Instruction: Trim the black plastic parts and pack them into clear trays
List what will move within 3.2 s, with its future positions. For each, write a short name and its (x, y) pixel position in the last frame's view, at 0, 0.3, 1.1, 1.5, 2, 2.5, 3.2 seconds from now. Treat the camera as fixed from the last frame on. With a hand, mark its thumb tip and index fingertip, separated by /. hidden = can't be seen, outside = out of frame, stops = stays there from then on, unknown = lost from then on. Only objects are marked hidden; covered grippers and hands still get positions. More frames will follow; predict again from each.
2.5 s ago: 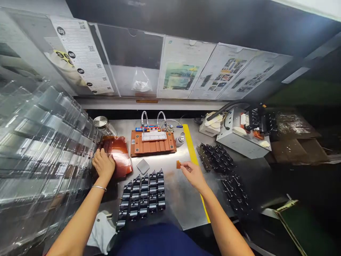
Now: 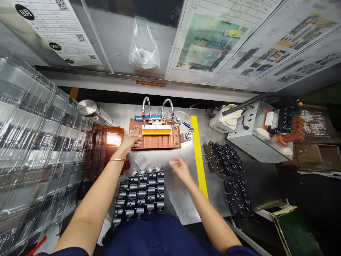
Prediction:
black plastic part: (160, 191) (161, 181) (157, 134) (157, 132) (156, 169) (138, 191) hidden
left hand: (141, 134)/(141, 135) (142, 143)/(142, 144) (151, 139)/(154, 136) (146, 134)/(141, 129) (135, 194)/(137, 191) (107, 240)/(114, 242) unknown
right hand: (164, 170)/(167, 164) (161, 186)/(160, 178) unknown

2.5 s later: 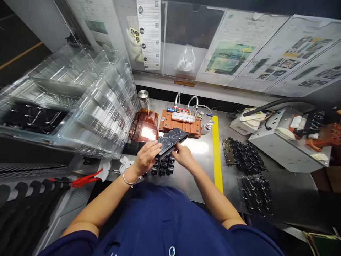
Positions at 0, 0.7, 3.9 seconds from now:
black plastic part: (172, 142) (39, 99) hidden
left hand: (155, 154)/(161, 151) (58, 97)/(48, 82) (166, 127)/(164, 124)
right hand: (171, 152)/(169, 150) (135, 160)/(135, 145) (197, 143)/(196, 143)

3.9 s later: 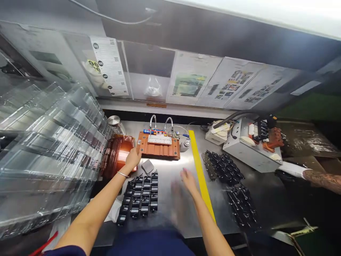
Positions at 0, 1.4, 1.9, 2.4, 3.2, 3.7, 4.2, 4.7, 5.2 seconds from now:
amber film strip: hidden hidden hidden hidden hidden (113, 179) (112, 181) (111, 189) (143, 166)
left hand: (143, 153)/(141, 149) (144, 146)/(142, 145) (126, 168)/(119, 160) (114, 175)/(109, 169) (101, 180)/(103, 179) (114, 175)/(116, 173) (118, 181)/(124, 180) (117, 184)/(121, 182) (109, 172)/(109, 172)
right hand: (177, 165)/(177, 164) (175, 135)/(178, 133) (157, 149)/(156, 148) unknown

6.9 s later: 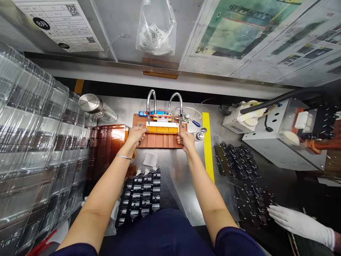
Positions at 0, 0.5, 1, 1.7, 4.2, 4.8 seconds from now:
black plastic part: (156, 190) (156, 190) (159, 183) (164, 128) outside outside
left hand: (146, 127)/(145, 128) (147, 128)/(145, 132) (141, 144)/(140, 147) (159, 139)/(162, 136) unknown
right hand: (177, 133)/(180, 135) (177, 132)/(180, 136) (160, 195)/(155, 190) (184, 132)/(183, 128) unknown

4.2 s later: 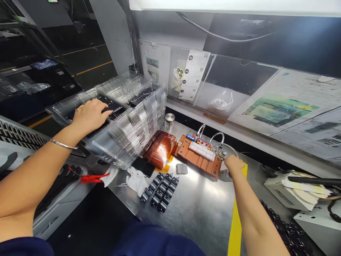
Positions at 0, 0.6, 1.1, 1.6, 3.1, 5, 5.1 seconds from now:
black plastic part: (168, 194) (168, 194) (168, 194) (168, 194) (168, 194) (170, 194) (181, 187)
amber film strip: hidden hidden (148, 174) (149, 169) (190, 159) (202, 151) (202, 151)
left hand: (114, 110)/(107, 110) (145, 162)/(146, 163) (151, 164)/(152, 163) (150, 161)/(151, 165) (187, 149)/(187, 155) (188, 147)/(187, 150) (185, 147)/(184, 151)

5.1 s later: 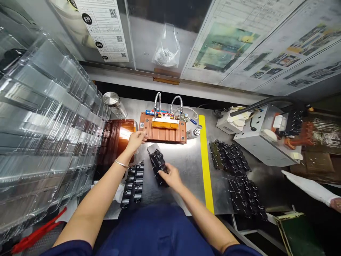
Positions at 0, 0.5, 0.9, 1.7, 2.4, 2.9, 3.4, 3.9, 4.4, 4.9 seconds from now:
black plastic part: (158, 166) (164, 132) (166, 127) (166, 149) outside outside outside outside outside hidden
amber film strip: hidden hidden hidden hidden hidden hidden (113, 173) (123, 168) (161, 153) (175, 161)
left hand: (146, 130)/(147, 133) (159, 135)/(165, 132) (159, 132)/(164, 129) (152, 157)/(153, 150) unknown
right hand: (158, 170)/(157, 164) (170, 135)/(168, 130) unknown

